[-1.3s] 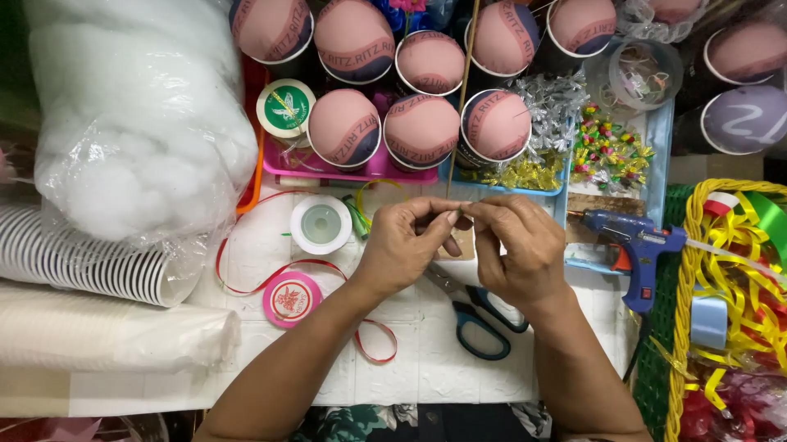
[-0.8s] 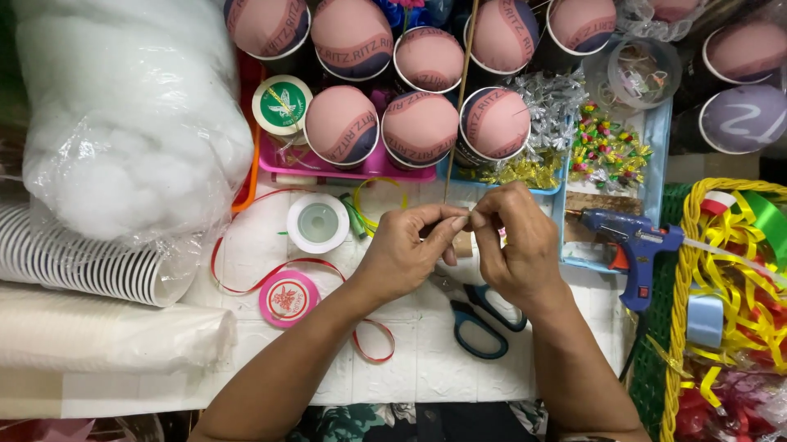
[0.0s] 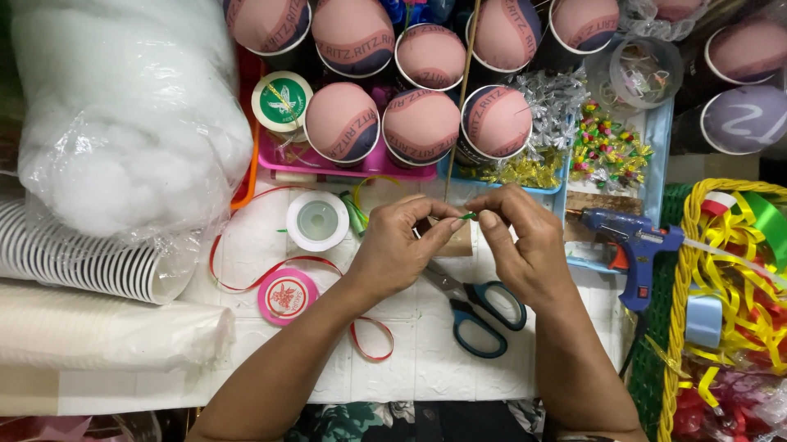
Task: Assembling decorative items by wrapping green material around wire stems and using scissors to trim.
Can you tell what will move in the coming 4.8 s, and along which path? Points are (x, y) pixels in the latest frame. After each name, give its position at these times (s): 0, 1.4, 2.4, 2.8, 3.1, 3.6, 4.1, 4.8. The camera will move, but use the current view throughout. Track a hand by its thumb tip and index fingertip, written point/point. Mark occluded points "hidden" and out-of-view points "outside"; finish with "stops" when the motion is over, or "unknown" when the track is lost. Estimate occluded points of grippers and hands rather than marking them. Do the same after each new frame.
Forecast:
thin green ribbon: (467, 216) (465, 212) (464, 217) (461, 212) (460, 214) (462, 221) (461, 221) (486, 206)
left hand: (458, 219)/(461, 215) (451, 222)/(461, 217) (458, 223)/(461, 219) (453, 218)/(458, 215) (449, 219)/(456, 213) (453, 225)/(459, 216) (454, 225)/(461, 218) (465, 234)/(459, 209)
right hand: (485, 206)/(467, 205) (502, 197)/(477, 198) (470, 205)/(470, 217) (484, 204)/(470, 206) (463, 214)/(459, 207) (473, 206)/(472, 216) (467, 213)/(467, 213) (510, 192)/(506, 200)

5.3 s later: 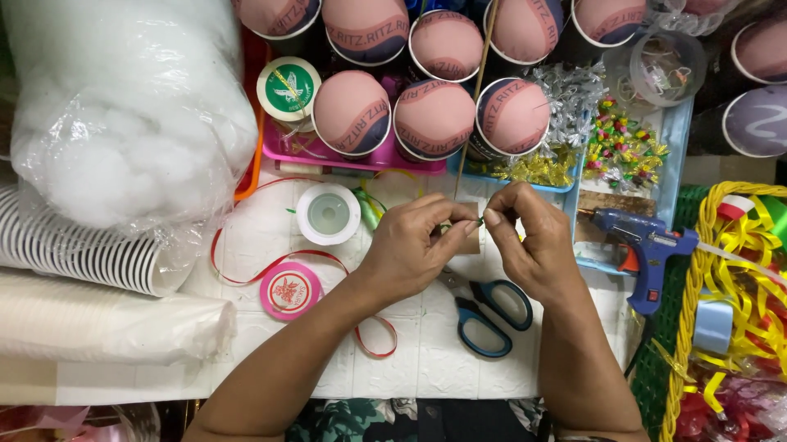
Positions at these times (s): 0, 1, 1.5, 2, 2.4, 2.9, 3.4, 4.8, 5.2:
thin green ribbon: (478, 221) (478, 216) (473, 216) (466, 211) (463, 203) (464, 207) (472, 218) stops
left hand: (472, 221)/(478, 220) (464, 220)/(473, 216) (460, 222)/(469, 219) (456, 215)/(472, 213) (458, 212)/(466, 195) (452, 213)/(466, 197) (456, 216)/(478, 206) (473, 233)/(481, 220) (464, 224)/(474, 221)
right hand: (490, 209)/(489, 216) (488, 206)/(484, 215) (482, 209)/(480, 215) (476, 208)/(469, 214) (482, 216)/(464, 206) (486, 203)/(471, 195) (485, 204)/(484, 209) stops

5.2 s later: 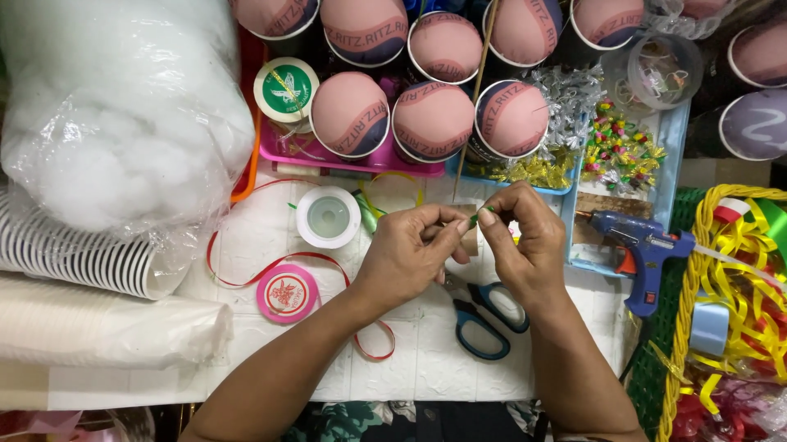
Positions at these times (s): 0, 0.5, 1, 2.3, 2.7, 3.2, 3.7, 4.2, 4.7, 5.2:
thin green ribbon: (473, 220) (472, 221) (464, 220) (459, 216) (458, 213) (463, 210) (466, 216) (466, 213) (466, 209) (497, 199)
left hand: (461, 227)/(471, 224) (463, 230)/(471, 226) (455, 222)/(469, 216) (452, 220)/(467, 202) (450, 215)/(466, 197) (456, 221)/(470, 208) (468, 223)/(476, 212) (461, 220)/(469, 216) (461, 218)/(468, 214) (442, 211)/(447, 200)
right hand: (484, 207)/(484, 215) (485, 210)/(483, 219) (470, 217)/(471, 223) (473, 218)/(465, 213) (481, 206)/(473, 205) (470, 208)/(469, 204) (479, 206)/(480, 210) (472, 210)/(470, 205) (470, 208)/(468, 206) (562, 179)/(554, 189)

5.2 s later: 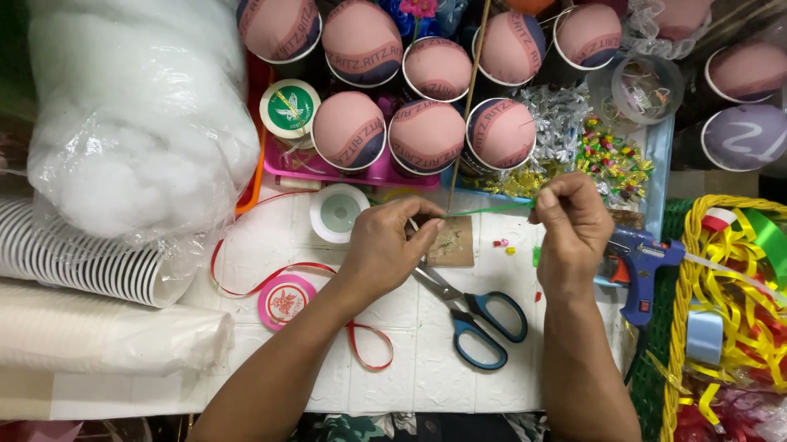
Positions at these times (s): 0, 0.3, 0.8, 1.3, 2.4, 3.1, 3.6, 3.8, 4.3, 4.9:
thin green ribbon: (489, 210) (498, 207) (475, 245) (471, 243) (480, 231) (469, 236) (461, 234) (460, 232) (458, 224) (451, 213)
left hand: (438, 222)/(442, 211) (419, 230)/(415, 221) (476, 253)/(470, 213) (470, 272)/(470, 203) (470, 255)/(463, 219) (465, 238)/(466, 238) (454, 235)/(463, 232) (455, 236)/(467, 229) (448, 225)/(462, 210) (450, 223)/(455, 208)
right hand: (551, 190)/(544, 200) (565, 186)/(564, 199) (486, 216)/(486, 228) (491, 215)/(490, 225) (492, 216)/(492, 230) (479, 219)/(480, 234) (470, 228)/(471, 239) (465, 229)/(466, 237) (472, 242)/(459, 213) (472, 227)/(461, 209)

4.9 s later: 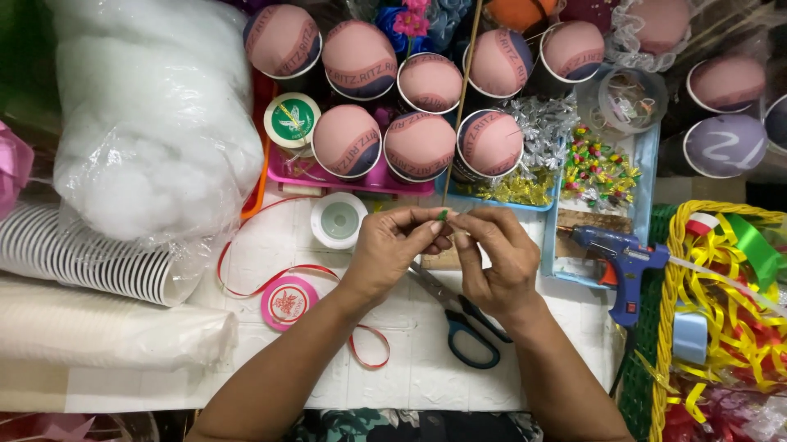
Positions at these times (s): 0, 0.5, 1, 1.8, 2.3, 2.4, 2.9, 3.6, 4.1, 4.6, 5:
thin green ribbon: (443, 216) (453, 227) (455, 239) (457, 235) (457, 225) (453, 220) (462, 226) (458, 230) (452, 231) (446, 232) (441, 221)
left hand: (442, 225)/(448, 211) (447, 238)/(442, 186) (453, 252)/(450, 193) (455, 243)/(454, 233) (448, 234)/(456, 230) (446, 230)/(453, 229) (451, 235)/(458, 231) (449, 238)/(453, 236) (442, 234)/(450, 232) (446, 229)/(459, 224) (441, 229)/(451, 212)
right hand: (461, 229)/(450, 212) (468, 219)/(456, 217) (460, 236)/(451, 230) (465, 223)/(461, 231) (475, 216)/(457, 214) (471, 218)/(456, 209) (463, 222)/(461, 225) (463, 220)/(463, 227) (453, 227)/(455, 232) (454, 223)/(453, 226) (465, 229)/(445, 215)

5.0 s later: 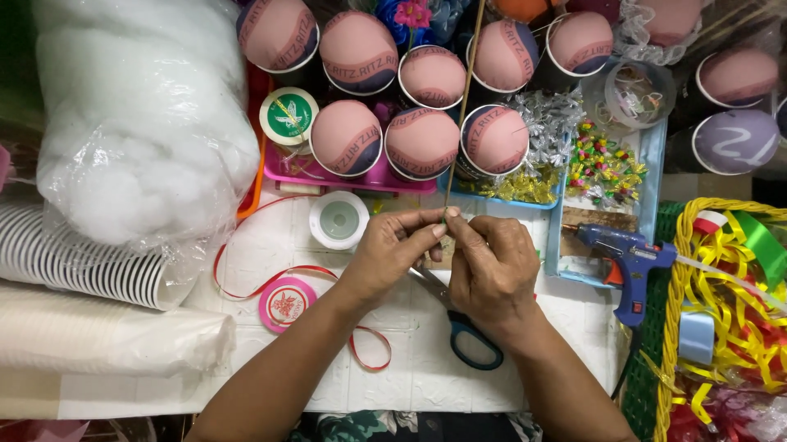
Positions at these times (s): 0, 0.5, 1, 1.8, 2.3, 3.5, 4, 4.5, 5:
thin green ribbon: (444, 221) (446, 221) (452, 226) (462, 232) (457, 231) (448, 230) (449, 245) (449, 256) (468, 245)
left hand: (444, 229)/(454, 211) (441, 230)/(454, 211) (443, 237)/(443, 183) (458, 245)/(456, 234) (448, 238)/(458, 243) (443, 241)/(455, 223) (443, 257)/(459, 241) (443, 267)/(454, 210) (446, 266)/(463, 236)
right hand: (469, 230)/(449, 216) (479, 215)/(471, 201) (458, 228)/(449, 224) (468, 217)/(468, 228) (469, 221)/(468, 231) (482, 243)/(450, 228) (487, 245)/(471, 226) (456, 249)/(450, 256) (478, 228)/(473, 239)

